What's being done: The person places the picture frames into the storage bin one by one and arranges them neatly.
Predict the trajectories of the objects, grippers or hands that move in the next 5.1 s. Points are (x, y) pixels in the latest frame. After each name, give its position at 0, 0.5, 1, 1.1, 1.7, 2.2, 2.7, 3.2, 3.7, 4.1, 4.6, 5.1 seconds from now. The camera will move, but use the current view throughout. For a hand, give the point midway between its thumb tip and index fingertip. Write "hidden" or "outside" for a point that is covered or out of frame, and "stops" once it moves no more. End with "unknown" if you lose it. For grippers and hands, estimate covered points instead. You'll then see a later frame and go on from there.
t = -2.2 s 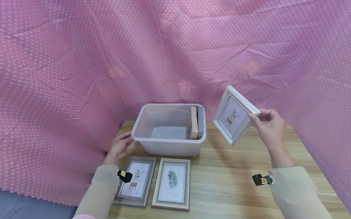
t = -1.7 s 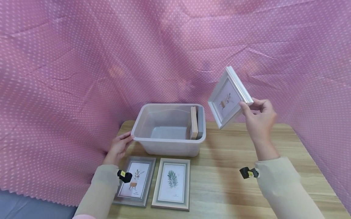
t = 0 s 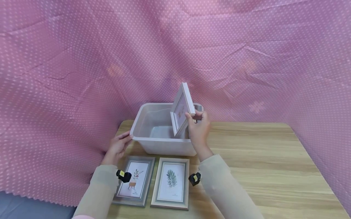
white picture frame with deer print: (182, 109) (180, 118) (180, 120) (181, 119) (182, 120) (184, 121) (187, 122) stops
right hand: (188, 113) (182, 122) (180, 125) (180, 125) (180, 128) (182, 131) (184, 133) (185, 132) (186, 131) (193, 128) (203, 121) (205, 124)

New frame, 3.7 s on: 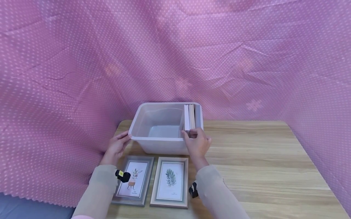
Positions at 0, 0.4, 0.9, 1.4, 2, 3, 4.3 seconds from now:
left hand: (128, 133) (127, 133) (128, 133) (128, 133) (128, 133) (128, 133) (131, 146)
right hand: (184, 130) (192, 127) (201, 120) (203, 123) (200, 125) stops

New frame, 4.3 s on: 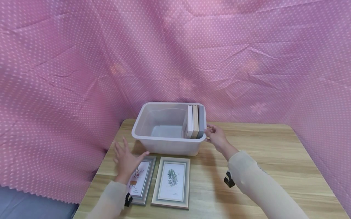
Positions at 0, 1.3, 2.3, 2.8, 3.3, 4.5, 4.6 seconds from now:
gray picture frame with deer print: (135, 179) (135, 179) (135, 180) (135, 179) (135, 175) (131, 152) (128, 149)
left hand: (133, 144) (144, 154) (145, 157) (145, 156) (145, 150) (134, 146) (131, 144)

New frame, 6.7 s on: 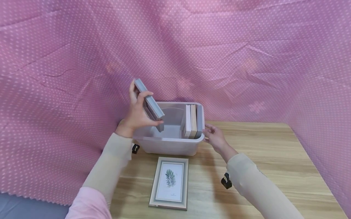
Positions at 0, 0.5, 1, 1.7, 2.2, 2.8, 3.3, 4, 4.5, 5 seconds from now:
gray picture frame with deer print: (150, 106) (163, 116) (172, 120) (176, 122) (179, 123) stops
left hand: (155, 108) (167, 116) (174, 123) (178, 125) (180, 126) (182, 126) (183, 125) (180, 119) (167, 120) (157, 132)

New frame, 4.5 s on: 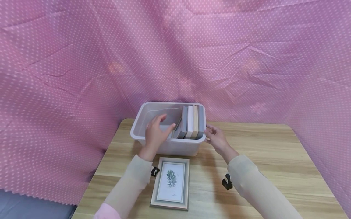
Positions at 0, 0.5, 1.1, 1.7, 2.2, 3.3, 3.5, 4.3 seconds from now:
left hand: (169, 120) (158, 131) (160, 150) (170, 157) unknown

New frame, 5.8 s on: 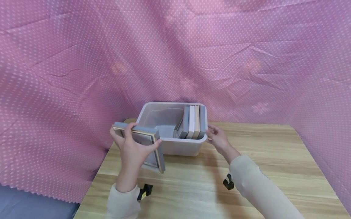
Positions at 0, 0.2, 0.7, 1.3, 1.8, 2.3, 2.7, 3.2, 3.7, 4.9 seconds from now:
beige picture frame with leaf print: (141, 147) (132, 139) (125, 119) (141, 105) (158, 111) (165, 117) (168, 119) (171, 121) (177, 122) (180, 121)
left hand: (146, 133) (140, 126) (135, 112) (149, 105) (163, 113) (168, 120) (170, 124) (172, 125) (176, 127) (178, 127)

